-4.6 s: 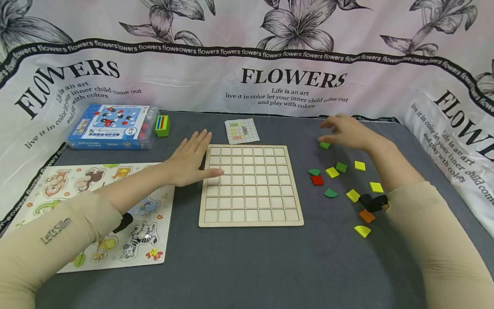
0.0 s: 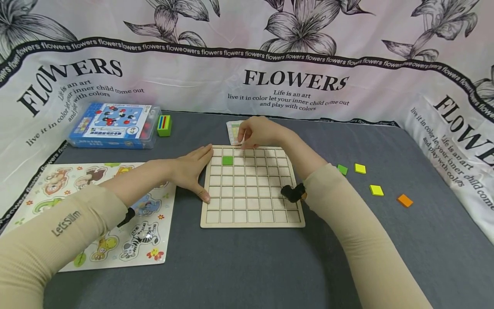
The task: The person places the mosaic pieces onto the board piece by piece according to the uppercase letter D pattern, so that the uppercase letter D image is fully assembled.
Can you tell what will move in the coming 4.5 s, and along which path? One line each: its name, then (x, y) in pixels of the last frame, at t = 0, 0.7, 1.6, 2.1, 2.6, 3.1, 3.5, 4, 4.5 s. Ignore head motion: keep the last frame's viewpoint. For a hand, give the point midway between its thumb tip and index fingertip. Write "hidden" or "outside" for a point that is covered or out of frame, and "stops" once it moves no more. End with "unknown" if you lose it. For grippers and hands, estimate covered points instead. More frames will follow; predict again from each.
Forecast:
light green square tile: (343, 170) (343, 170) (343, 170) (342, 169) (340, 163) (317, 147) (279, 145) (245, 148) (238, 157)
right hand: (245, 146) (302, 143) (344, 168) (343, 170) (343, 164) (319, 147) (281, 144) (247, 146) (241, 154)

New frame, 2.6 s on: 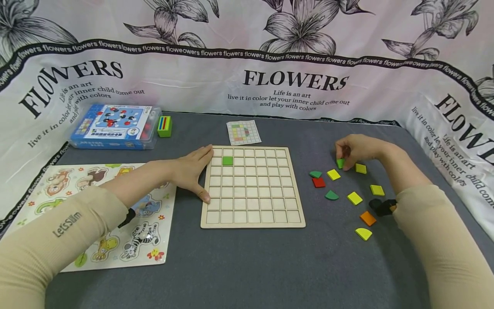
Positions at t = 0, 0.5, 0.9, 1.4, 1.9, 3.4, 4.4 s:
light green square tile: (340, 163) (317, 147) (279, 145) (245, 148) (238, 158) stops
right hand: (344, 164) (319, 147) (281, 145) (247, 146) (241, 155) (264, 142) (336, 154)

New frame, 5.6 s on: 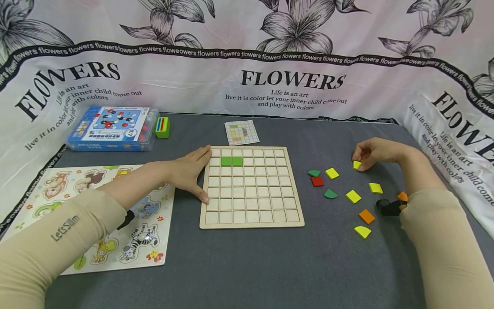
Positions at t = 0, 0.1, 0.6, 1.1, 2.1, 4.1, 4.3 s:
yellow square tile: (357, 165) (356, 164) (352, 156) (319, 141) (263, 148) (248, 160) (248, 160)
right hand: (358, 166) (358, 165) (351, 156) (320, 142) (265, 149) (251, 159) (251, 159)

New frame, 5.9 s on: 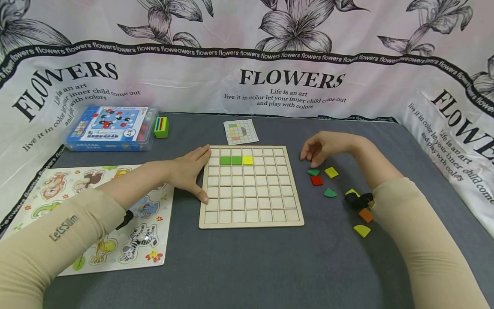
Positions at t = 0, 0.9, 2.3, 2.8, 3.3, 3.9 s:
dark green quarter-circle tile: (313, 173) (312, 173) (310, 167) (305, 160) (277, 153) (259, 164)
right hand: (309, 163) (315, 174) (313, 168) (307, 162) (279, 154) (261, 164)

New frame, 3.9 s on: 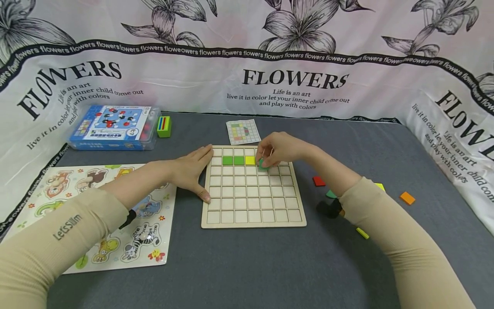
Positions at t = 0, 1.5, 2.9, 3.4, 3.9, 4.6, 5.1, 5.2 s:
red square tile: (319, 181) (319, 181) (319, 181) (315, 180) (309, 171) (272, 170) (264, 179) (264, 179)
right hand: (263, 164) (275, 163) (322, 180) (319, 180) (315, 169) (274, 169) (266, 175) (266, 176)

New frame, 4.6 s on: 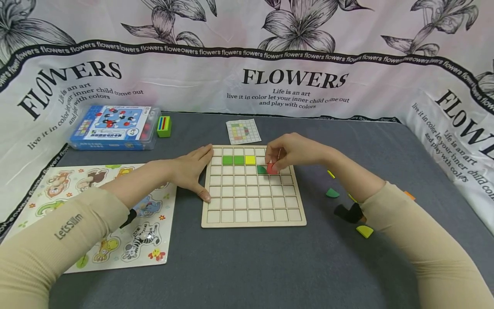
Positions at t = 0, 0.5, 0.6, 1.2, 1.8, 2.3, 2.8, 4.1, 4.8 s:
red square tile: (272, 169) (264, 178) stops
dark green quarter-circle tile: (332, 193) (332, 193) (332, 193) (332, 193) (332, 193) (332, 193) (332, 193) (330, 193) (294, 176)
right hand: (274, 168) (266, 175) (266, 175) (267, 176) (271, 167) (303, 172) (328, 187) (334, 195) (299, 178)

